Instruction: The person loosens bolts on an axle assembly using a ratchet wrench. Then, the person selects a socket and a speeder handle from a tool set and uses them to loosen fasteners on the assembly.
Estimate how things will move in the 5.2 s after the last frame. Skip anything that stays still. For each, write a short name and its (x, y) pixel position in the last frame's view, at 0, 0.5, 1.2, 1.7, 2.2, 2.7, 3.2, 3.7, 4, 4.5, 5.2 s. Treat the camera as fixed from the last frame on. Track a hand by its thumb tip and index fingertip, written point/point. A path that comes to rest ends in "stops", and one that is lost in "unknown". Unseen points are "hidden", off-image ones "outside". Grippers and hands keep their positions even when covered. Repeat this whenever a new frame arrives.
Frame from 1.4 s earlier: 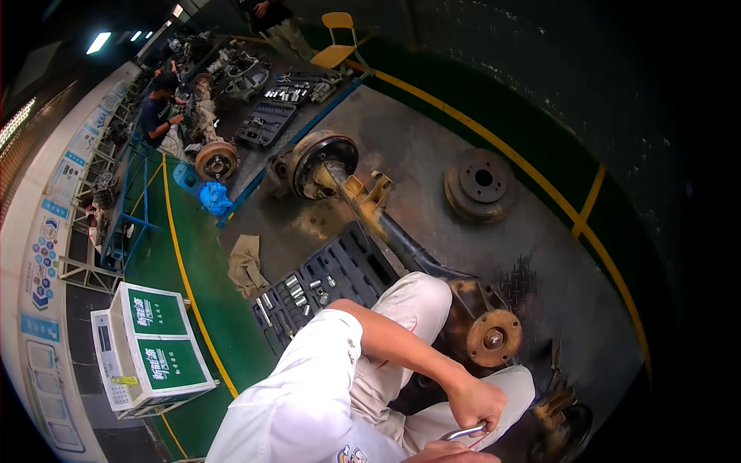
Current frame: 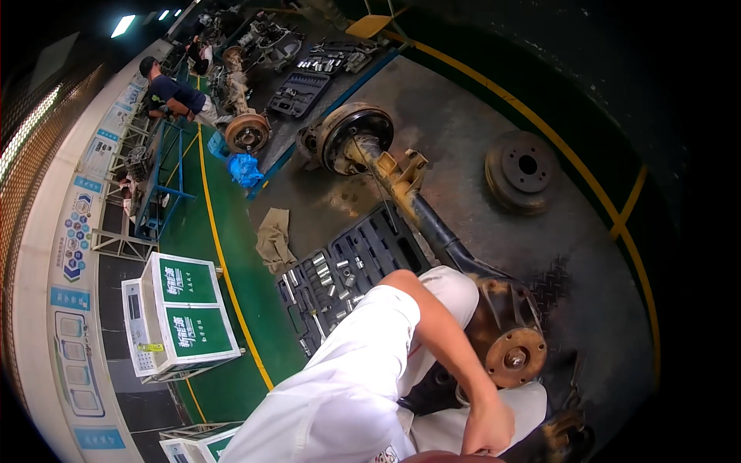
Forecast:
chrome speeder handle: (484, 426) (485, 436) (485, 451) (488, 446) (484, 428) (470, 447) (477, 454) (479, 461) (481, 457) (470, 434) (482, 431)
left hand: (463, 461)/(471, 449) (477, 461)/(480, 458) (473, 455)/(477, 456) (477, 457)/(480, 457) (487, 395)/(502, 393) (183, 143)/(161, 130) (371, 265)/(393, 241) (307, 192)/(280, 170) (174, 133)/(170, 116) (459, 402)/(492, 409) (472, 442)/(475, 418)
right hand: outside outside outside outside outside outside outside outside outside (393, 454)/(412, 456) outside/(401, 461)

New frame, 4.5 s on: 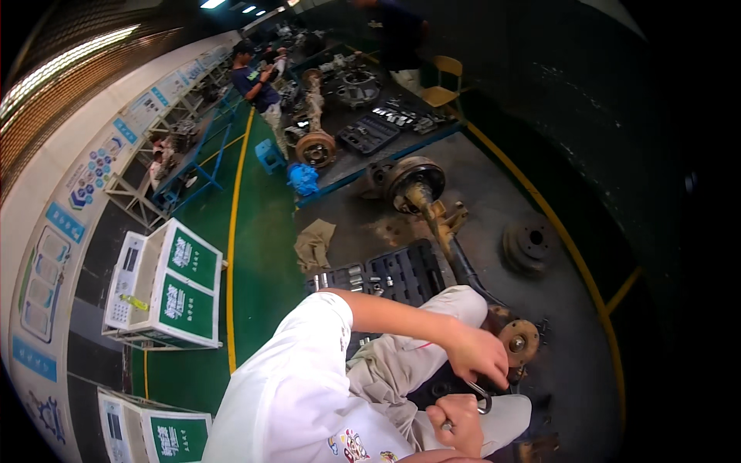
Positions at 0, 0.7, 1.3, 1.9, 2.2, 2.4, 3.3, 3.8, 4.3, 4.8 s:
chrome speeder handle: (487, 399) (493, 405) (490, 415) (487, 425) (483, 430) (479, 438) (478, 425) (506, 402) (503, 454) hidden
left hand: (473, 383)/(501, 386) (475, 430)/(476, 412) (475, 428)/(477, 423) (482, 437)/(477, 428) (480, 441)/(473, 435) (483, 440)/(474, 434) (475, 435)/(473, 421) (479, 376)/(494, 379) (351, 312)/(351, 311) (234, 318)/(233, 318)
right hand: (430, 408)/(443, 414) (435, 423)/(438, 413) (442, 428)/(441, 422) (420, 461)/(414, 447) outside/(421, 445) outside/(418, 454) (410, 457)/(424, 447) (427, 442)/(451, 453) outside outside

